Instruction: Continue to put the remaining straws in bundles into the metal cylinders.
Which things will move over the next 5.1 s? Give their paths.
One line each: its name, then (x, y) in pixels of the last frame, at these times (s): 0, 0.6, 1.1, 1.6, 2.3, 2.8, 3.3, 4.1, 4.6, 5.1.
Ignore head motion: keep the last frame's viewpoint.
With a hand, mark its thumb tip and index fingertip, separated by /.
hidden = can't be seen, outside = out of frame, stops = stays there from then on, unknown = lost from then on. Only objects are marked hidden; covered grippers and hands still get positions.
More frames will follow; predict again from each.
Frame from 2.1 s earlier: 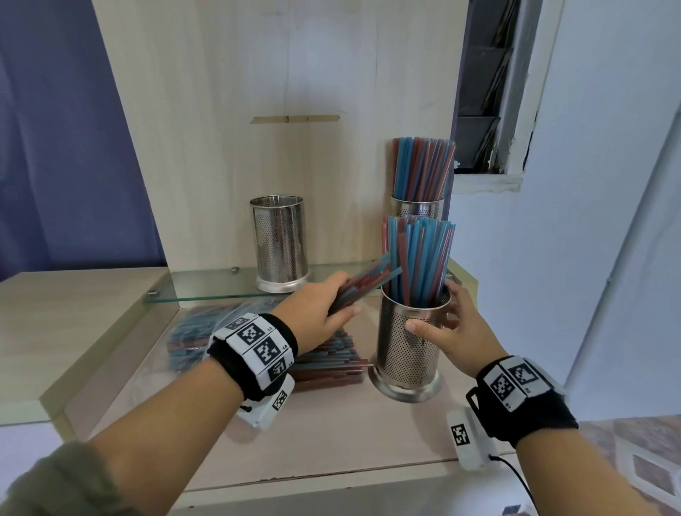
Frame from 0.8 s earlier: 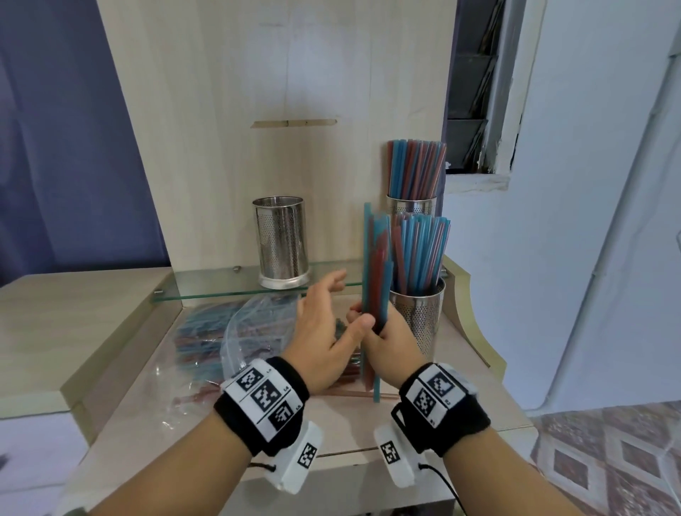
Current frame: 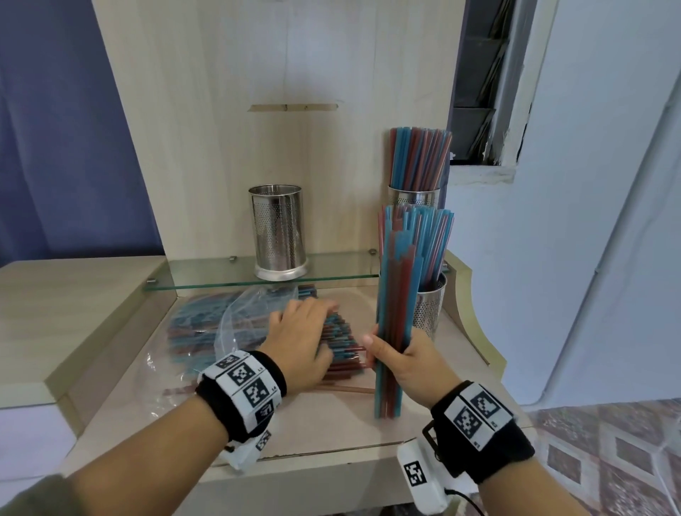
bundle of red and blue straws: (395, 317) (417, 320) (420, 323) (419, 325) (401, 325) (380, 318) (382, 312) (454, 283) (502, 152) (455, 209)
left hand: (334, 339)/(342, 299) (373, 279)/(375, 265) (313, 375)/(308, 350) (331, 330)/(326, 317) (331, 224)/(330, 226) (371, 264)/(385, 257) (396, 205)/(402, 176) (375, 269)/(360, 223) (436, 311)/(404, 258) (427, 315)/(389, 267)
right hand: (364, 335)/(370, 353) (384, 323)/(387, 337) (390, 317)/(391, 330) (389, 319)/(392, 333) (366, 322)/(372, 325) (339, 338)/(345, 317) (348, 343)/(352, 334) (409, 284)/(413, 272) (436, 172)/(439, 161) (416, 218)/(414, 221)

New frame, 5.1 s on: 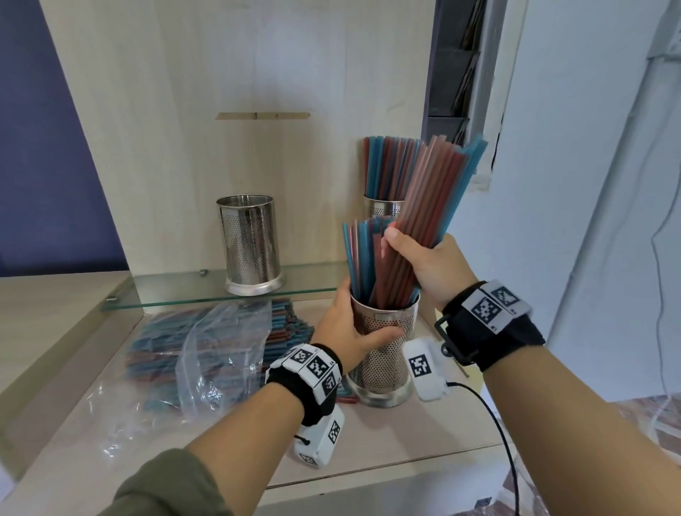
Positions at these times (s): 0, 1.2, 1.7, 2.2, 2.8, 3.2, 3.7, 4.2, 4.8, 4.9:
bundle of red and blue straws: (422, 223) (380, 269) (380, 269) (380, 269) (380, 269) (380, 269) hidden hidden hidden hidden
left hand: (402, 330)/(364, 280) (402, 334)/(362, 278) (404, 333)/(363, 279) (403, 333)/(361, 278) (400, 333)/(361, 279) (400, 332)/(361, 278) (362, 353)/(327, 269) (292, 410)/(286, 342) (291, 385)/(284, 361) (293, 381)/(287, 360)
right hand: (388, 231)/(386, 234) (393, 185)/(413, 154) (346, 257)/(354, 176) (346, 249)/(347, 160) (364, 218)/(366, 154) (374, 221)/(368, 181) (402, 265)/(436, 208) (368, 327)/(391, 275) (374, 326)/(400, 274) (374, 325)/(400, 275)

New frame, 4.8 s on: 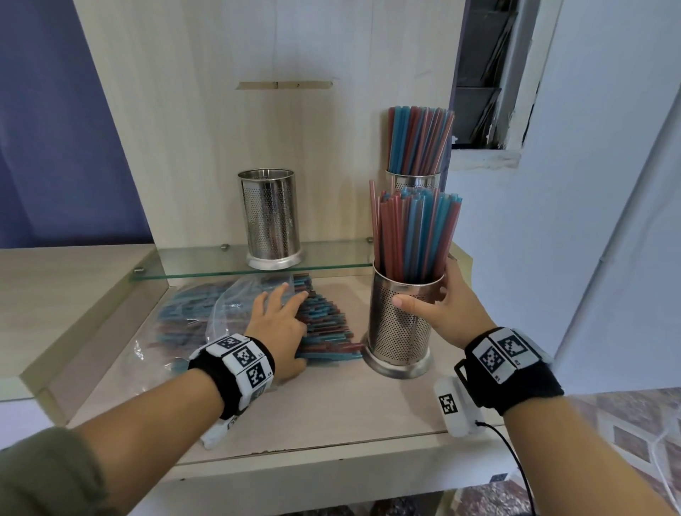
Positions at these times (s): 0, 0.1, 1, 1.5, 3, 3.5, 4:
perforated metal cylinder: (402, 323) (402, 323) (421, 319) stops
bundle of red and blue straws: hidden hidden hidden (343, 306) (361, 282) (401, 293) (403, 306)
left hand: (311, 357)/(303, 334) (313, 353)/(307, 333) (328, 361)/(316, 346) (345, 319)/(345, 302) (389, 201)/(385, 117) (313, 345)/(305, 319) (301, 356)/(296, 337)
right hand: (395, 302)/(423, 251) (396, 301)/(423, 252) (404, 298)/(436, 256) (406, 298)/(436, 255) (328, 321)/(331, 310) (368, 305)/(375, 314) (372, 314)/(379, 329)

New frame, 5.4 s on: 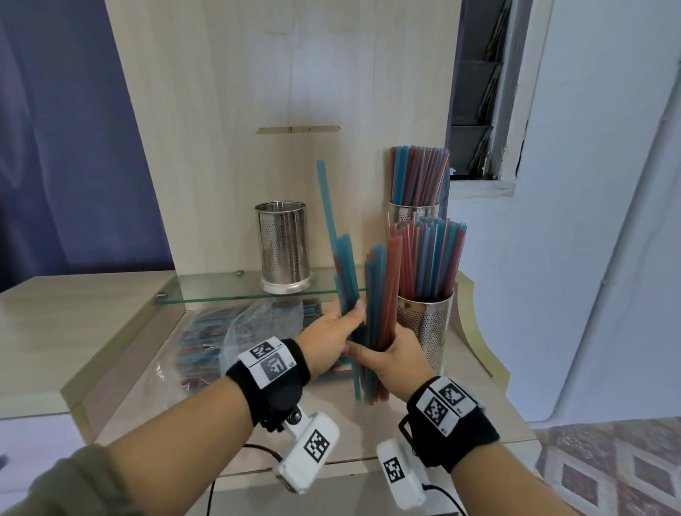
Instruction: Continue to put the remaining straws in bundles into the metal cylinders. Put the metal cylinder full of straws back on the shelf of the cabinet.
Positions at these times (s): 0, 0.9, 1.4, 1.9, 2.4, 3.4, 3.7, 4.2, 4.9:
perforated metal cylinder: (425, 332) (425, 332) (425, 332) (425, 332) (425, 332) (425, 332) (425, 332) (425, 332) (402, 342)
bundle of red and blue straws: (380, 317) (387, 322) (432, 289) (497, 181) (456, 216) (436, 252) (436, 252) (436, 252) hidden
left hand: (366, 299)/(373, 292) (395, 262)/(394, 225) (370, 241)/(364, 207) (437, 318)/(403, 258) (438, 321)/(394, 252) (439, 320)/(393, 255) (439, 321)/(391, 253) (436, 321)/(390, 256) (275, 390)/(263, 306)
right hand: (344, 345)/(354, 323) (360, 338)/(364, 329) (390, 311)/(397, 299) (427, 211)/(431, 203) (416, 241)/(418, 233) (417, 187)/(425, 135) (413, 211)/(398, 197) (405, 235)/(403, 209) (388, 324)/(424, 284)

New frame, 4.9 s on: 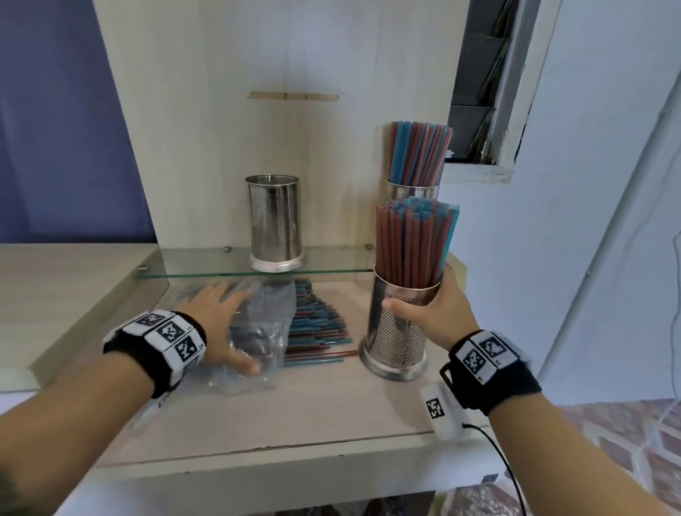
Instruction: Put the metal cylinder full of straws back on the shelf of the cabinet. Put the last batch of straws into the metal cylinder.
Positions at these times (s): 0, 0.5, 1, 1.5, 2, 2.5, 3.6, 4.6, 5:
perforated metal cylinder: (399, 326) (367, 232) (342, 224) (348, 221) stops
perforated metal cylinder: (275, 222) (275, 222) (275, 222) (275, 222) (268, 223) (359, 278) (400, 306) (425, 292) (425, 292)
bundle of red and blue straws: hidden hidden hidden hidden hidden hidden hidden (339, 258) (351, 224)
left hand: (263, 371)/(251, 284) (250, 389)/(251, 305) (239, 384)/(248, 306) (238, 382)/(247, 307) (237, 379)/(247, 307) (235, 380)/(245, 307) (288, 346)/(281, 323) (346, 268)/(343, 240) (371, 176)/(373, 174)
right hand: (383, 307)/(419, 267) (351, 202)/(392, 174) (330, 195)/(381, 178) (311, 180)/(371, 148) (256, 207)/(302, 182) (370, 270)/(399, 222) (395, 309)/(423, 263) (398, 311)/(424, 264) (335, 305)/(353, 239)

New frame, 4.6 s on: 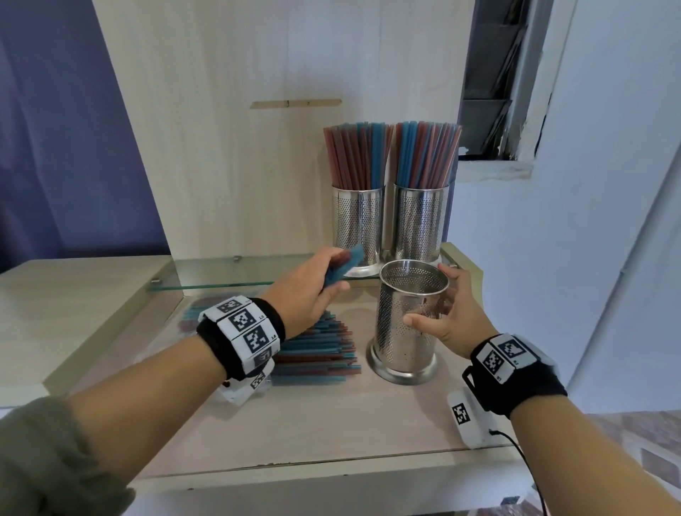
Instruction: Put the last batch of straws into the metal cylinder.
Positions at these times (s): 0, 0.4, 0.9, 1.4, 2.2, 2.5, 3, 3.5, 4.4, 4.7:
bundle of red and blue straws: (340, 268) (339, 239) (405, 298) (414, 303) (411, 294) (394, 282) (389, 281) (402, 316) (499, 190) (491, 161)
left hand: (347, 280)/(345, 250) (358, 188)/(361, 186) (343, 315)/(331, 294) (305, 360)/(301, 340) (349, 229)/(361, 234) (378, 236)/(387, 234) (399, 183)/(375, 107) (412, 231)/(423, 197) (408, 301)/(388, 250) (427, 308)/(396, 254)
right hand: (405, 322)/(434, 271) (330, 322)/(351, 250) (378, 317)/(375, 315) (385, 315)/(389, 334) (381, 313)/(369, 313) (347, 323)/(360, 294) (354, 329)/(358, 316) (360, 341)/(369, 329) (442, 206)/(449, 203) (440, 163)/(444, 167)

